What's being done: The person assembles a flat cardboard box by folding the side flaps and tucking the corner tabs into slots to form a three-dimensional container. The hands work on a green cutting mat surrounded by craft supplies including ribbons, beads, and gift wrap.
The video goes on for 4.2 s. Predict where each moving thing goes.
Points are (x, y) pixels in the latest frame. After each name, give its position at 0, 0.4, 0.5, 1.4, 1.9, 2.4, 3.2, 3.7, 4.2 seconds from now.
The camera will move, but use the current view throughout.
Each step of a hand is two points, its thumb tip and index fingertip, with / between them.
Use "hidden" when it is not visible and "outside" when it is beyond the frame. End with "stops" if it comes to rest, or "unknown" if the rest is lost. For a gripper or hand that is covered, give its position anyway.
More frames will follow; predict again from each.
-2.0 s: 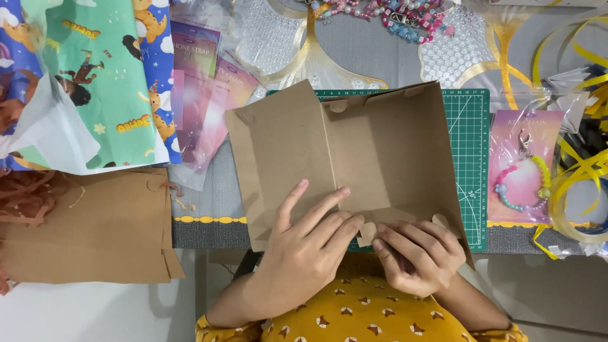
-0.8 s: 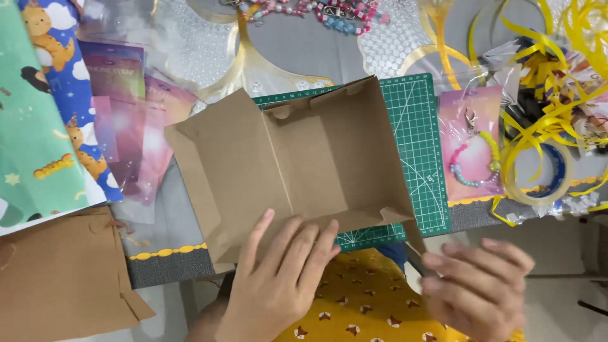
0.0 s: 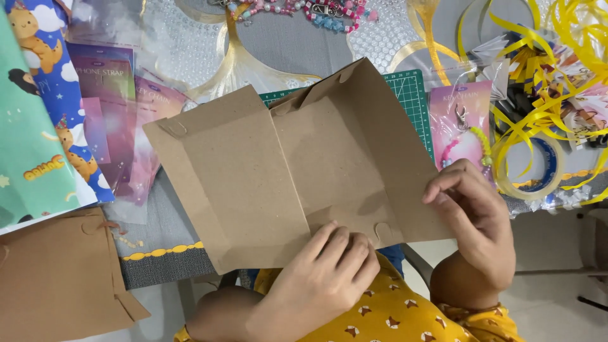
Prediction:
brown cardboard box with hinged lid: (296, 169) (285, 170) (294, 172) (311, 157) (287, 160) (290, 157) (290, 159) (293, 162) (331, 157)
left hand: (359, 253)/(364, 248) (360, 257)/(362, 255) (356, 255)/(358, 256) (343, 251)/(353, 250) (362, 239)/(370, 212) (364, 221)/(372, 209) (375, 219)/(371, 217) (376, 232)/(378, 222) (253, 262)/(247, 229)
right hand: (439, 194)/(426, 201) (419, 226)/(405, 217) (400, 230)/(398, 216) (430, 191)/(441, 187) (369, 237)/(377, 226) (376, 228)/(380, 240) (381, 218)/(381, 230) (387, 203)/(397, 203) (428, 216)/(460, 180)

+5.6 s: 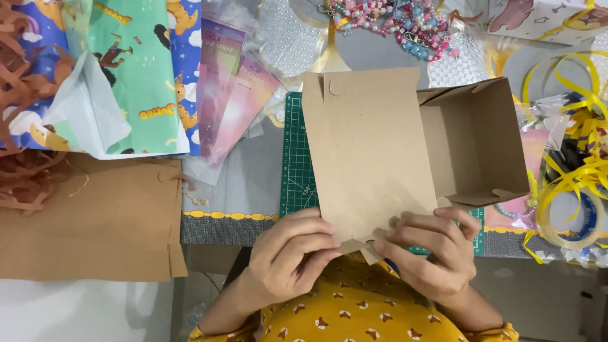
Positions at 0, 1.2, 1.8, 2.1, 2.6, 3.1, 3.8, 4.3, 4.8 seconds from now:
brown cardboard box with hinged lid: (418, 157) (430, 145) (432, 144) (435, 145) (427, 155) (397, 161) (400, 170) (386, 162) (375, 164)
left hand: (339, 250)/(336, 237) (360, 228)/(361, 228) (367, 241)/(368, 235) (368, 239)/(368, 233) (371, 257)/(364, 248) (293, 180)/(324, 191) (426, 250)/(422, 255) (455, 237)/(451, 231) (441, 230)/(455, 237)
right hand: (379, 235)/(377, 242) (374, 237)/(377, 245) (381, 237)/(389, 239) (379, 230)/(380, 223) (384, 252)/(373, 249) (435, 258)/(443, 264) (479, 279)/(471, 272) (496, 227)/(481, 238) (507, 214)/(500, 215)

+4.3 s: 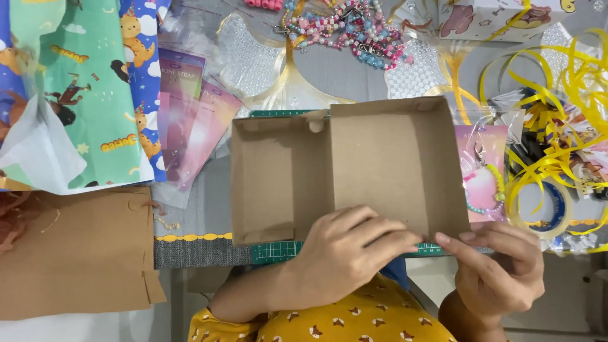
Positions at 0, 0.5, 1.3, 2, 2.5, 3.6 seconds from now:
brown cardboard box with hinged lid: (348, 174) (339, 176) (324, 172) (323, 173) (322, 171) (340, 180)
left hand: (412, 242)/(409, 237) (403, 236)/(416, 241) (419, 228)/(412, 212) (394, 208)/(402, 225) (418, 222)/(409, 208) (260, 185)/(246, 155)
right hand: (458, 228)/(445, 239) (468, 214)/(463, 215) (420, 225)/(428, 228) (416, 229)/(421, 235) (424, 220)/(435, 222) (413, 231)/(423, 204)

